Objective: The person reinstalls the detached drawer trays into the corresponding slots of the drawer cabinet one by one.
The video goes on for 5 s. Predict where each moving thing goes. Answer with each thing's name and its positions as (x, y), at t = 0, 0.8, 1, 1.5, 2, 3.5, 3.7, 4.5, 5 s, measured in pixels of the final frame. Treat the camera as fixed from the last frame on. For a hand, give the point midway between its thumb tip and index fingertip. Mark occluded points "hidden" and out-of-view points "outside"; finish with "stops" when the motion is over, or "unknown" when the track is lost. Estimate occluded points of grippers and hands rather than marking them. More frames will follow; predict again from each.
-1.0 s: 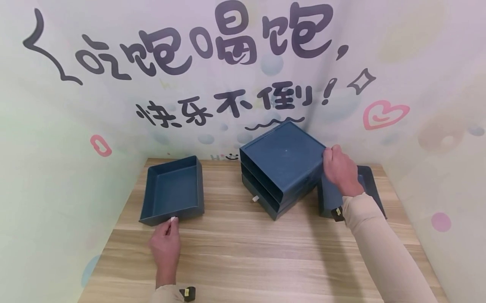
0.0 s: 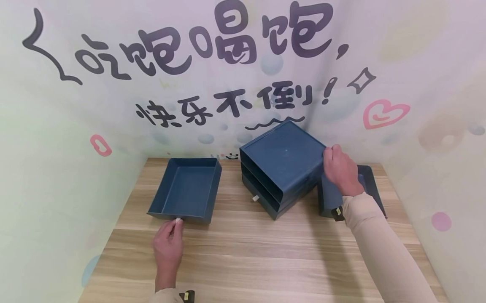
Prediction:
dark blue drawer tray with white tab: (187, 190) (195, 190) (198, 190) (203, 191) (208, 194) (220, 198) (220, 198) (226, 202) (232, 204)
left hand: (180, 221) (184, 221) (185, 221) (188, 222) (191, 223) (199, 226) (200, 227) (203, 228) (208, 227)

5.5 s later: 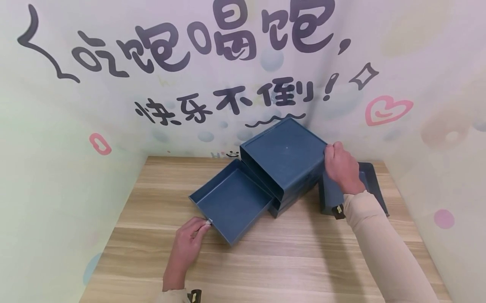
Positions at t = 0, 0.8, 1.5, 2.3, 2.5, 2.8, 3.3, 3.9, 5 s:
dark blue drawer tray with white tab: (233, 202) (237, 204) (241, 203) (244, 200) (244, 200) (246, 198) (248, 197) (249, 196) (253, 192)
left hand: (210, 226) (211, 227) (218, 223) (222, 215) (223, 215) (226, 214) (229, 210) (233, 206) (242, 200)

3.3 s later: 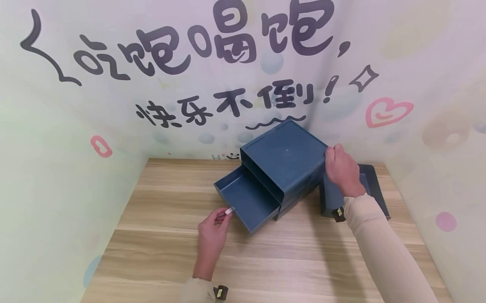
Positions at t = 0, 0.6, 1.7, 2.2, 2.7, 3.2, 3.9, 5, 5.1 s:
dark blue drawer tray with white tab: (248, 199) (250, 198) (253, 194) (255, 193) (256, 191) (257, 191) (258, 190) stops
left hand: (230, 212) (233, 208) (243, 202) (246, 200) (247, 199) (249, 197) (252, 194) (257, 192) (258, 192)

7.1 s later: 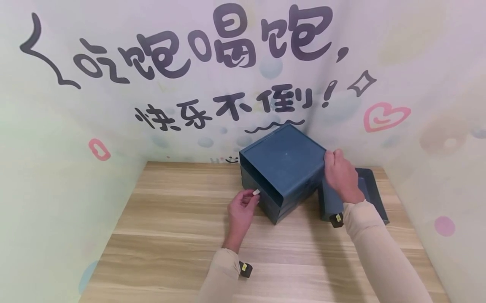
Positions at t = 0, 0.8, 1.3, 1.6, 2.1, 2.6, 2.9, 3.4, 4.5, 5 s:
dark blue drawer tray with white tab: (364, 189) (364, 189) (364, 189) (364, 189) (364, 189) (350, 197) stops
left hand: (256, 194) (237, 169) (238, 158) (240, 151) (243, 145) (250, 148) (250, 148) (248, 150) (243, 160) (241, 166)
right hand: (330, 156) (335, 159) (355, 164) (367, 172) (383, 188) (383, 198) (384, 203) (385, 203) (384, 199) (383, 199)

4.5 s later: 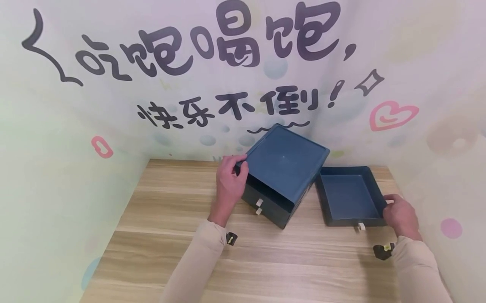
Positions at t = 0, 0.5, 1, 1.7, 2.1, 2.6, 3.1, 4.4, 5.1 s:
left hand: (245, 160) (243, 165) (244, 163) (240, 148) (242, 145) (247, 140) (249, 142) (252, 145) (252, 148)
right hand: (389, 202) (389, 201) (387, 198) (384, 210) (378, 219) (368, 222) (362, 222) stops

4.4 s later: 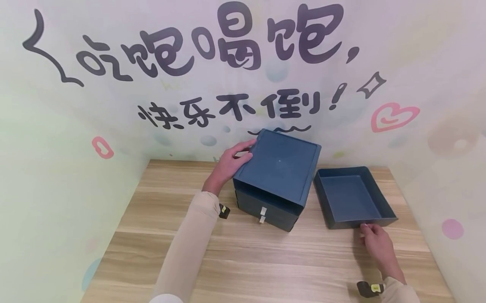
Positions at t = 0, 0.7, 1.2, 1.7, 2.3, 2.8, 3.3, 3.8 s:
left hand: (253, 147) (253, 149) (251, 150) (250, 152) (247, 153) (246, 154) (245, 155) (243, 157)
right hand: (362, 226) (363, 226) (365, 224) (371, 221) (373, 221) (373, 221) (375, 220) (377, 219)

